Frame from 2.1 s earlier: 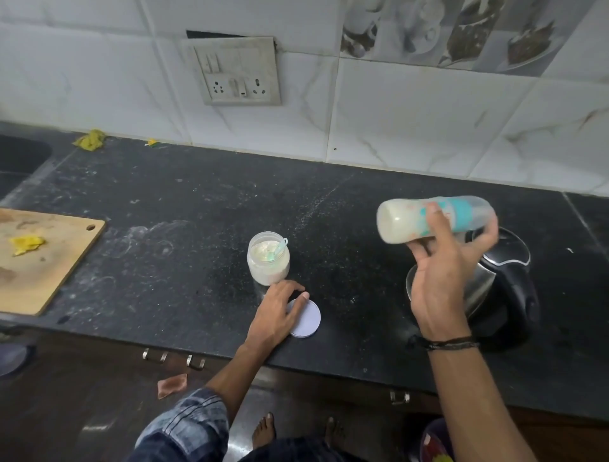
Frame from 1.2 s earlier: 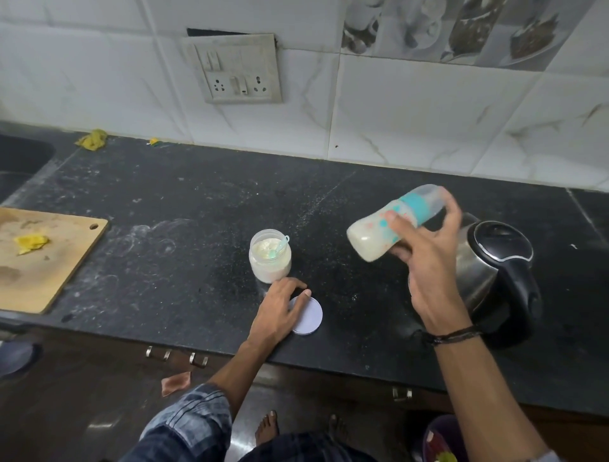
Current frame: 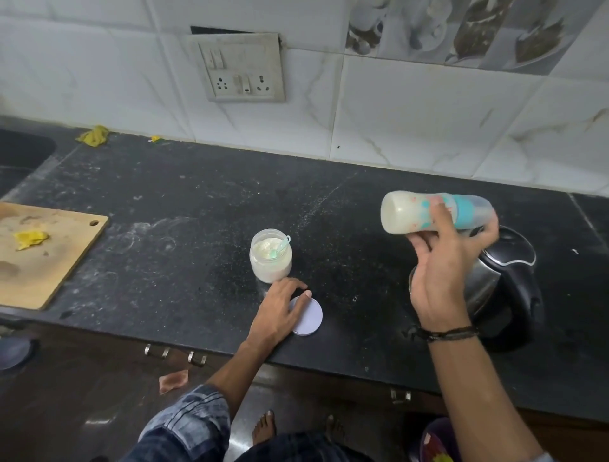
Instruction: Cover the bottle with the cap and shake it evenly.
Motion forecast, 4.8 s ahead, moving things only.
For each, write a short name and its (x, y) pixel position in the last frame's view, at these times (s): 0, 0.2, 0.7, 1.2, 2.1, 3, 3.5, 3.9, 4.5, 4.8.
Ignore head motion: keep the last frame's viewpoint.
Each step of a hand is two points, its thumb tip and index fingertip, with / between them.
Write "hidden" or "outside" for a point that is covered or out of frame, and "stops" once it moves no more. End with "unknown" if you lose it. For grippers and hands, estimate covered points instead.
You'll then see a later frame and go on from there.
baby bottle with teal collar and clear cap: (438, 212) (426, 211) (434, 209) (429, 209) (448, 208) (409, 217) (397, 224) (445, 208) (453, 204) (439, 208)
right hand: (421, 203)/(462, 199) (413, 201)/(464, 192) (421, 199)/(478, 186) (420, 202)/(471, 186) (431, 196)/(478, 191) (403, 210)/(451, 185) (394, 212)/(441, 188) (432, 197)/(482, 192) (442, 192)/(486, 191) (425, 198)/(478, 190)

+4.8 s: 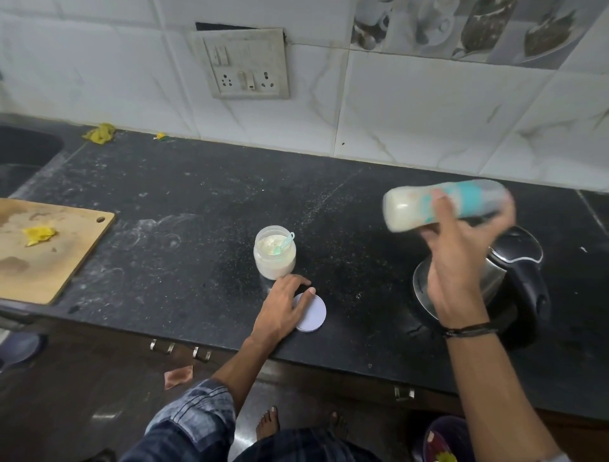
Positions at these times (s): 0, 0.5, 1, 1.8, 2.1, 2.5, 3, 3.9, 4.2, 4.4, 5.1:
baby bottle with teal collar and clear cap: (444, 205) (460, 205) (434, 205) (439, 209) (446, 207) (414, 218) (452, 208) (427, 212) (415, 220) (451, 209) (416, 221)
right hand: (430, 194)/(484, 186) (444, 193)/(500, 194) (425, 193)/(477, 178) (429, 196)/(480, 187) (431, 196)/(485, 191) (415, 208)/(461, 191) (438, 197)/(496, 194) (422, 202)/(478, 186) (414, 208)/(464, 189) (436, 198)/(489, 194) (411, 211)/(462, 189)

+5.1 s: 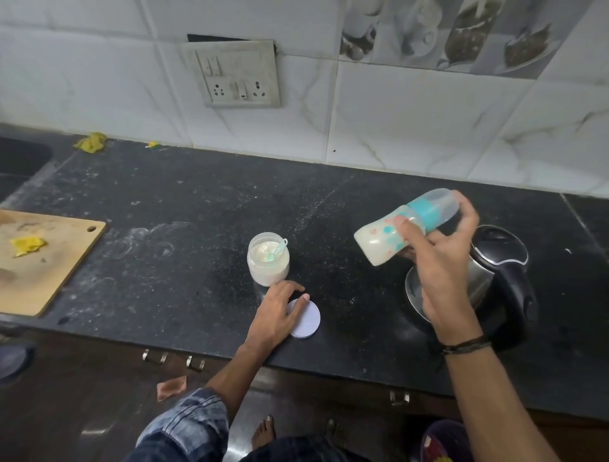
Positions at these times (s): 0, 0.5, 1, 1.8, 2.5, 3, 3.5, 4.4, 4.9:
baby bottle with teal collar and clear cap: (406, 226) (426, 219) (443, 215) (455, 211) (417, 217) (414, 220) (460, 210) (421, 219) (467, 213)
right hand: (401, 216)/(450, 194) (416, 209)/(471, 196) (428, 204)/(480, 200) (438, 200)/(492, 201) (412, 208)/(468, 190) (411, 208)/(468, 196) (440, 200)/(504, 203) (416, 209)/(469, 198) (453, 201)/(509, 205)

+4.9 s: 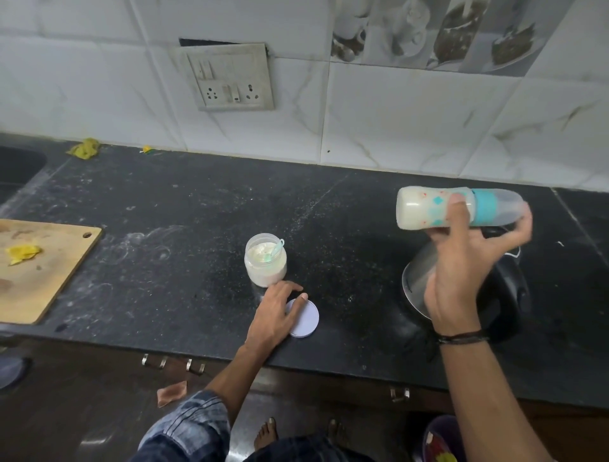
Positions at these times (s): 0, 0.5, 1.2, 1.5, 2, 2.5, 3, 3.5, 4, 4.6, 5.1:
baby bottle with teal collar and clear cap: (459, 208) (435, 217) (416, 222) (417, 224) (454, 217) (462, 219) (442, 220) (410, 228) (422, 221) (402, 221) (440, 215)
right hand: (445, 197)/(500, 199) (427, 208)/(481, 200) (408, 215)/(463, 193) (417, 214)/(466, 195) (440, 208)/(496, 203) (450, 211)/(508, 213) (435, 209)/(493, 203) (409, 220)/(463, 206) (414, 212)/(469, 202) (401, 211)/(450, 193) (428, 204)/(480, 199)

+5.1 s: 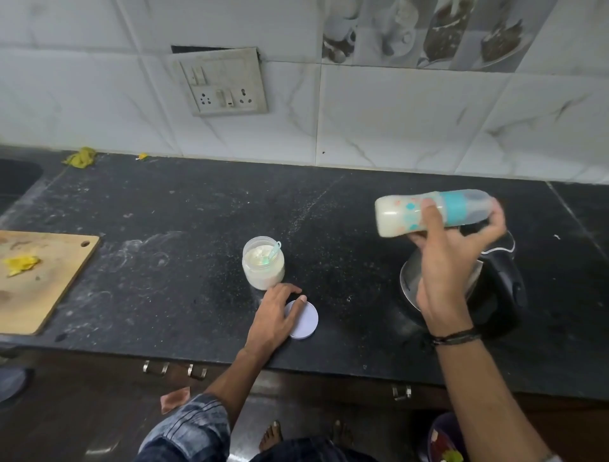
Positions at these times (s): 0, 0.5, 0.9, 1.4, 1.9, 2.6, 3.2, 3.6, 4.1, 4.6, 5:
baby bottle with teal collar and clear cap: (434, 212) (444, 210) (430, 220) (459, 205) (441, 210) (435, 207) (433, 203) (413, 208) (404, 218) (457, 206) (404, 221)
right hand: (421, 202)/(472, 196) (436, 200)/(488, 196) (428, 206)/(477, 199) (445, 195)/(498, 194) (435, 197)/(484, 198) (424, 196)/(475, 191) (426, 194)/(476, 190) (409, 198)/(461, 184) (408, 204)/(453, 194) (447, 194)/(494, 199) (406, 209)/(450, 196)

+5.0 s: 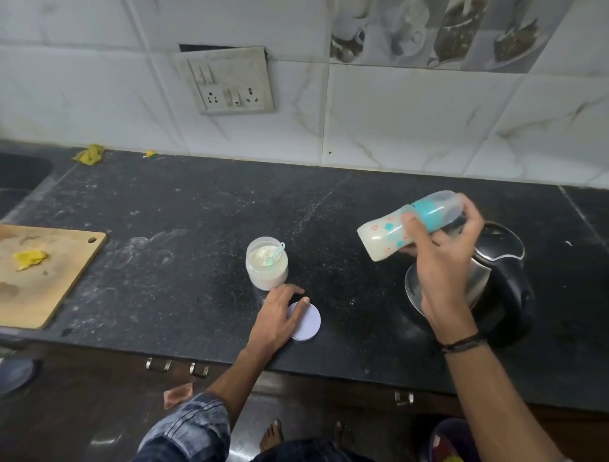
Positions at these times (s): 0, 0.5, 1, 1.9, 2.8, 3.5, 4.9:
baby bottle with teal collar and clear cap: (410, 225) (441, 219) (455, 217) (422, 215) (411, 226) (454, 209) (453, 213)
right hand: (412, 213)/(458, 200) (437, 207)/(485, 206) (448, 206)/(495, 210) (420, 205)/(473, 198) (413, 217)/(463, 205) (441, 200)/(495, 202) (447, 202)/(499, 204)

